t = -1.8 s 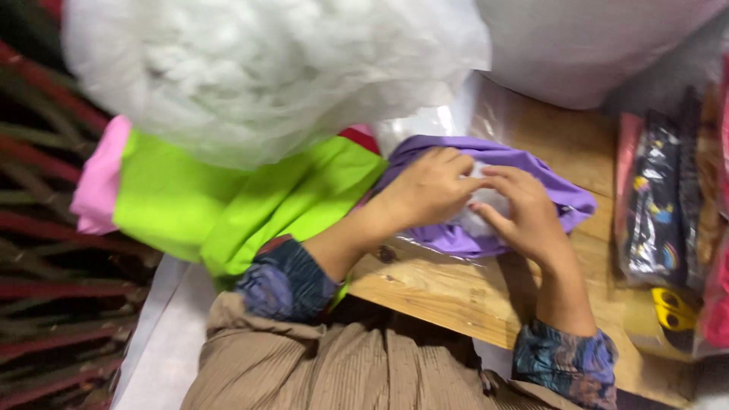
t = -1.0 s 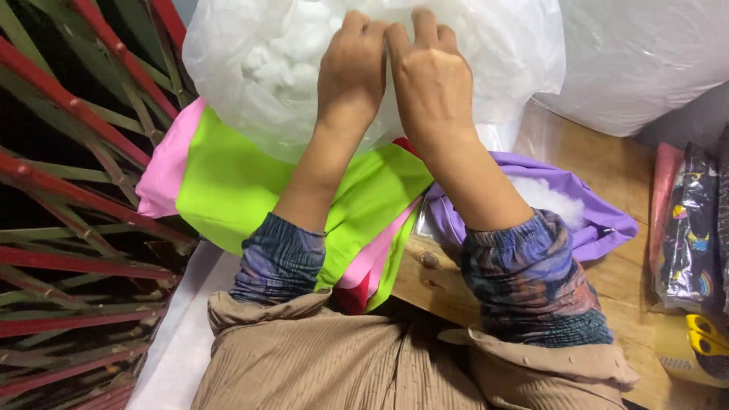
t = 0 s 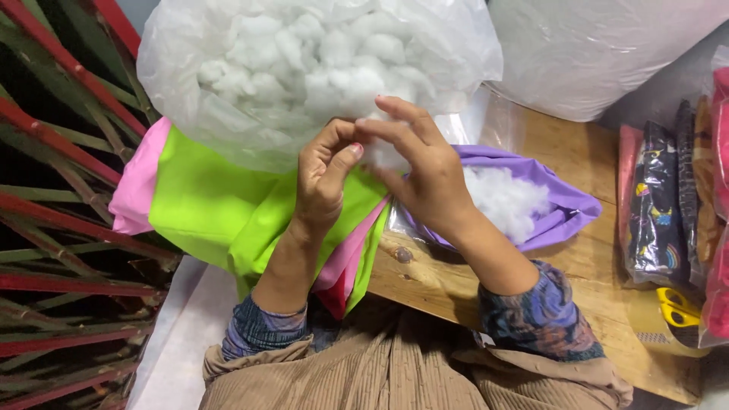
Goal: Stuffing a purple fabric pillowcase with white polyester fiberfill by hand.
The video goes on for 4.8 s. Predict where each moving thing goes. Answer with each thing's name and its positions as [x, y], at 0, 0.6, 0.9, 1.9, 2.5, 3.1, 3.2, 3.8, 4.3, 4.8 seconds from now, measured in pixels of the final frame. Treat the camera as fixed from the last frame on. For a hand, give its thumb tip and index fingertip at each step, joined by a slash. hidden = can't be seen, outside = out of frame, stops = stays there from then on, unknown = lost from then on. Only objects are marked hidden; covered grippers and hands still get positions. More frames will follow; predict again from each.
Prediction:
first clump of white fiberfill: [370, 125] [389, 52] [387, 73] [494, 175] [489, 185] [493, 185] [491, 186] [487, 181] [491, 172] [492, 171]
left hand: [358, 144]/[371, 140] [294, 51]/[310, 19] [323, 111]/[293, 30] [484, 186]/[494, 168] [483, 190]/[497, 180] [505, 221]/[512, 163] [502, 211]/[511, 168] [494, 194]/[489, 180] [503, 182]/[489, 167] [502, 185]/[490, 170]
right hand: [368, 162]/[364, 121] [391, 63]/[373, 41] [387, 79]/[374, 62] [518, 208]/[524, 147] [488, 204]/[496, 191] [491, 196]/[501, 192] [494, 194]/[499, 191] [511, 192]/[516, 186] [565, 172]/[571, 162] [520, 184]/[523, 175]

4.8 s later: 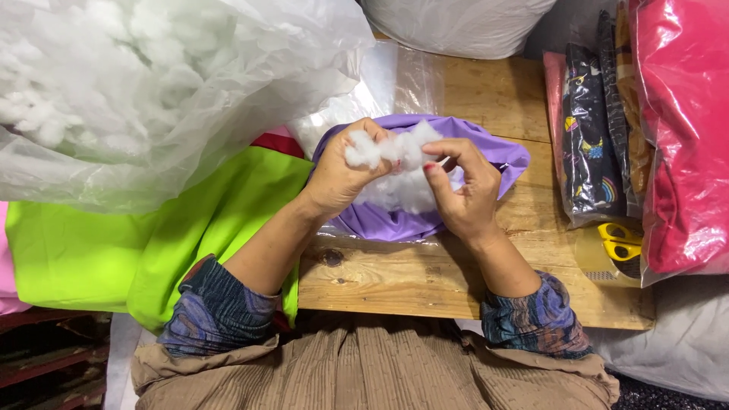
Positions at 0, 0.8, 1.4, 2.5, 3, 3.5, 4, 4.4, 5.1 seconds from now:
first clump of white fiberfill: [392, 150] [393, 152] [396, 155] [391, 155] [375, 154] [381, 154] [403, 162] stops
left hand: [406, 164]/[390, 149] [406, 168]/[395, 150] [394, 148]/[381, 136] [361, 128]/[363, 115] [360, 131]/[369, 120] [374, 142]/[377, 121] [389, 159]/[392, 141] [391, 168]/[394, 143] [402, 174]/[404, 148]
right hand: [423, 159]/[426, 148] [418, 159]/[428, 158] [498, 119]/[497, 133] [492, 142]/[496, 140] [395, 188]/[405, 169] [420, 164]/[429, 160] [448, 157]/[448, 140] [432, 153]/[430, 146] [406, 172]/[426, 135]

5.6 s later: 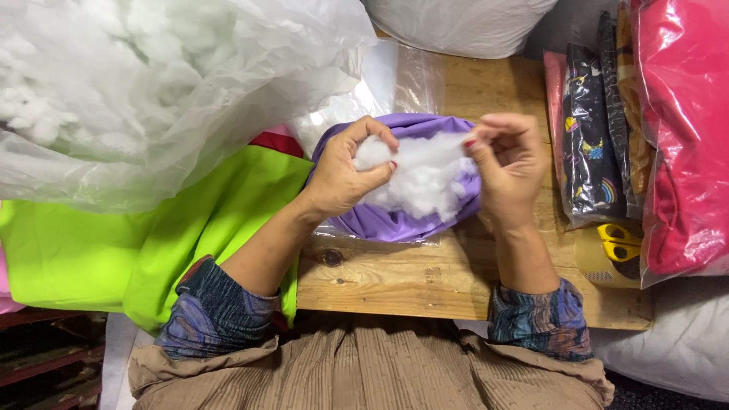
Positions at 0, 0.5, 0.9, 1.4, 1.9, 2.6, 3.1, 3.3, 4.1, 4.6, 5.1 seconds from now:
left hand: [394, 168]/[396, 144] [400, 170]/[397, 125] [408, 192]/[407, 136] [393, 154]/[387, 107] [407, 177]/[409, 127] [395, 163]/[400, 145] [381, 181]/[387, 187] [364, 180]/[371, 186] [386, 172]/[401, 125] [380, 162]/[390, 127] [404, 170]/[401, 149]
right hand: [466, 136]/[487, 116] [499, 133]/[482, 142] [387, 195]/[402, 167] [509, 134]/[519, 127] [421, 169]/[425, 158] [481, 136]/[503, 133] [413, 212]/[406, 183] [450, 178]/[440, 163] [415, 169]/[415, 146] [468, 138]/[480, 125] [418, 172]/[417, 162]

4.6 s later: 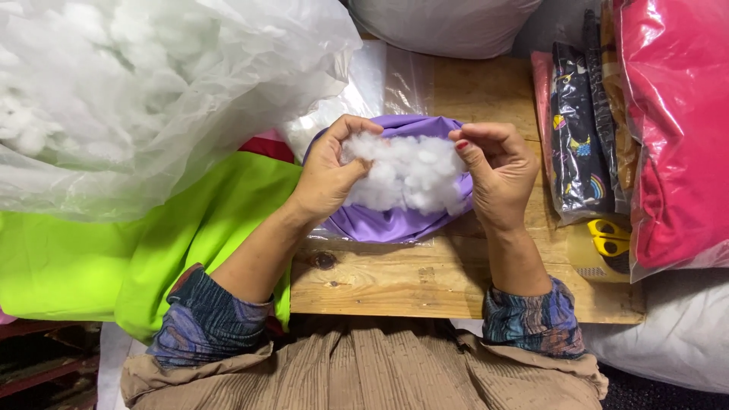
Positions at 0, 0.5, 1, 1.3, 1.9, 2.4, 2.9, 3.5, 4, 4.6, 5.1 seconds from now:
left hand: [370, 164]/[379, 128] [393, 171]/[390, 150] [383, 152]/[372, 141] [396, 172]/[385, 152] [390, 179]/[393, 157] [379, 160]/[378, 127] [388, 173]/[391, 140] [380, 153]/[369, 131] [389, 169]/[387, 142] [374, 153]/[369, 138] [388, 172]/[382, 164]
right hand: [456, 138]/[467, 125] [408, 172]/[405, 162] [462, 137]/[465, 128] [404, 178]/[403, 164] [397, 180]/[401, 151] [459, 142]/[463, 140] [411, 172]/[416, 162] [493, 133]/[495, 134] [405, 183]/[411, 149] [481, 135]/[480, 138] [403, 186]/[409, 156]

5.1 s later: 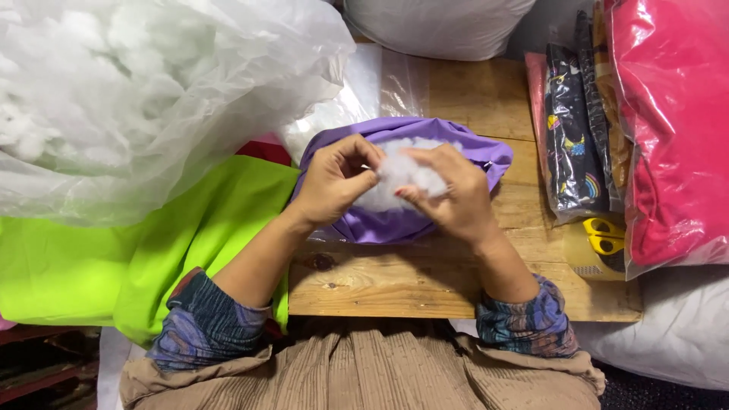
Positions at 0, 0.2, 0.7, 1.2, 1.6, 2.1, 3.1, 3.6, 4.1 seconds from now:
left hand: [385, 174]/[379, 165] [387, 178]/[379, 169] [361, 166]/[370, 159] [394, 194]/[380, 167] [394, 204]/[379, 169] [410, 199]/[411, 163] [420, 213]/[418, 165] [393, 176]/[393, 171] [386, 162]/[382, 155]
right hand: [400, 188]/[406, 158] [407, 182]/[409, 170] [443, 164]/[452, 147] [430, 161]/[428, 140] [446, 145]/[412, 132] [435, 157]/[422, 117] [423, 163]/[416, 133] [406, 169]/[407, 147] [416, 167]/[423, 140]

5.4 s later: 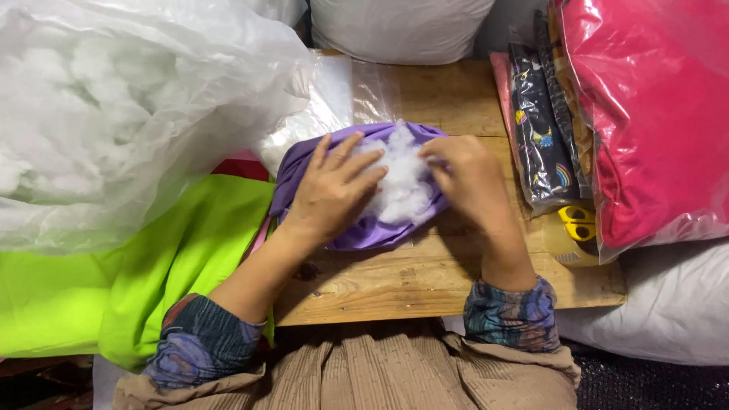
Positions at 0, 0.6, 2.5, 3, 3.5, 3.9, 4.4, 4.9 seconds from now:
first clump of white fiberfill: [399, 180] [384, 178] [374, 183] stops
second clump of white fiberfill: hidden hidden hidden hidden [141, 152] [257, 96] [355, 123] [388, 149]
left hand: [380, 181]/[385, 170] [377, 197]/[368, 172] unknown
right hand: [433, 167]/[423, 155] [401, 183]/[391, 145] unknown

